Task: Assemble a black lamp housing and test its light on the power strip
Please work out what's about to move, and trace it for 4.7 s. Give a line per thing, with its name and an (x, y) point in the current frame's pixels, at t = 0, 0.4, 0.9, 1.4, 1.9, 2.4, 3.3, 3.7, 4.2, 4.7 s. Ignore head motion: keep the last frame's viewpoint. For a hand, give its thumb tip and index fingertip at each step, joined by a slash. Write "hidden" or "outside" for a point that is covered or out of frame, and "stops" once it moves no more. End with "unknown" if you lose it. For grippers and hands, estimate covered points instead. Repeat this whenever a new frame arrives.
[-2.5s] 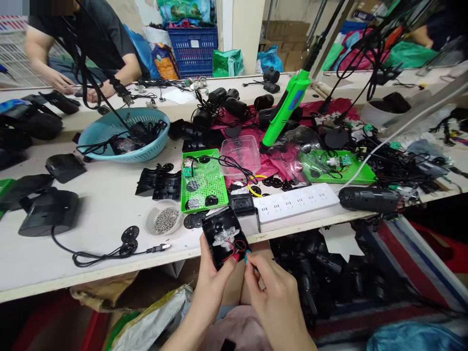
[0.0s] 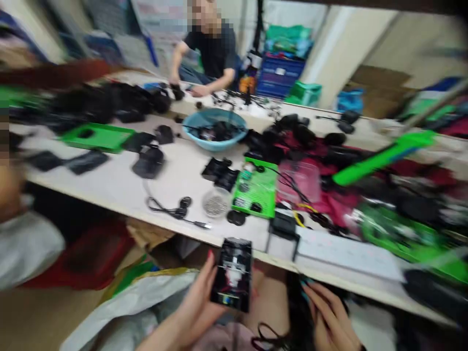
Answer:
open black lamp housing with wiring: (233, 274) (256, 274) (248, 292) (246, 324) (257, 336) (259, 327) (263, 330) (269, 333) (250, 279) (246, 264)
black power cord with plug: (274, 334) (327, 313) (316, 282) (310, 276) (297, 260) (291, 252) (294, 253) (307, 272) outside (263, 308)
left hand: (220, 257)/(248, 266) (239, 259)/(255, 257) (232, 282)/(242, 277) (231, 313)/(252, 326) (243, 318)/(265, 327) (246, 317)/(260, 304) (254, 325)/(263, 305) (260, 335)/(258, 301) (239, 269)/(254, 270) (240, 280)/(245, 252)
right hand: (315, 307)/(303, 293) (334, 259)/(327, 252) (319, 241)/(312, 240) (319, 247)/(314, 242) (316, 238)/(313, 233) (314, 236)/(311, 231) (315, 236)/(313, 230) (332, 242)/(321, 236) (327, 342)/(320, 326) (294, 295)/(286, 285)

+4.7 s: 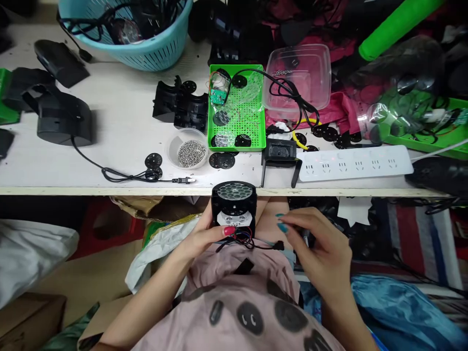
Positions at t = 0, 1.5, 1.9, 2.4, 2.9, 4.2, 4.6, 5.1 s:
open black lamp housing with wiring: (234, 210) (236, 209) (230, 209) (232, 204) (236, 199) (227, 202) (228, 202) (228, 194)
black power cord with plug: (257, 244) (246, 242) (250, 241) (246, 240) (235, 238) (245, 242) (244, 240) (250, 229)
left hand: (229, 229)/(232, 196) (232, 223)/(235, 198) (228, 211)/(232, 204) (223, 200)/(233, 201) (240, 224)/(233, 195) (238, 223)/(219, 191) (245, 216)/(223, 193) (243, 208)/(228, 194)
right hand: (289, 227)/(280, 223) (262, 211)/(257, 209) (266, 213)/(261, 212) (269, 224)/(264, 222) (232, 256)/(232, 241) (256, 228)/(251, 237) (253, 232)/(248, 241) (250, 246)/(249, 226)

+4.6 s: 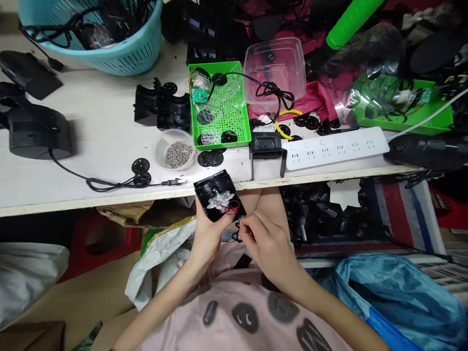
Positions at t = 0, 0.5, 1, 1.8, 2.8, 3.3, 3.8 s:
open black lamp housing with wiring: (219, 198) (218, 190) (230, 201) (208, 190) (216, 190) (222, 192) (217, 191)
black power cord with plug: (238, 232) (243, 221) (243, 234) (226, 226) (229, 231) stops
left hand: (237, 209)/(214, 190) (234, 202)/(219, 190) (241, 215)/(237, 204) (216, 197)/(202, 174) (229, 200)/(218, 183) (234, 201)/(220, 176) (232, 208)/(218, 180)
right hand: (246, 224)/(242, 233) (244, 238)/(241, 218) (247, 236)/(244, 236) (241, 182)/(240, 190) (235, 219)/(235, 231) (250, 213)/(249, 223) (262, 202)/(258, 212)

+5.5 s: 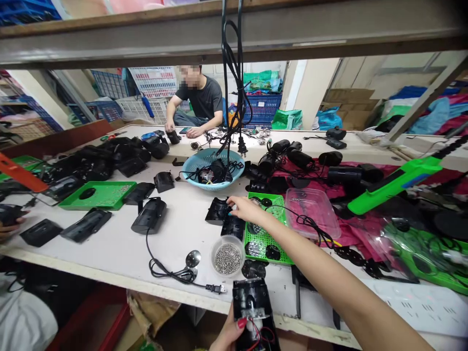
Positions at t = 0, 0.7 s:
curved black housing cover: (233, 226) (288, 250)
right hand: (229, 211)/(227, 205) (303, 242)/(296, 234)

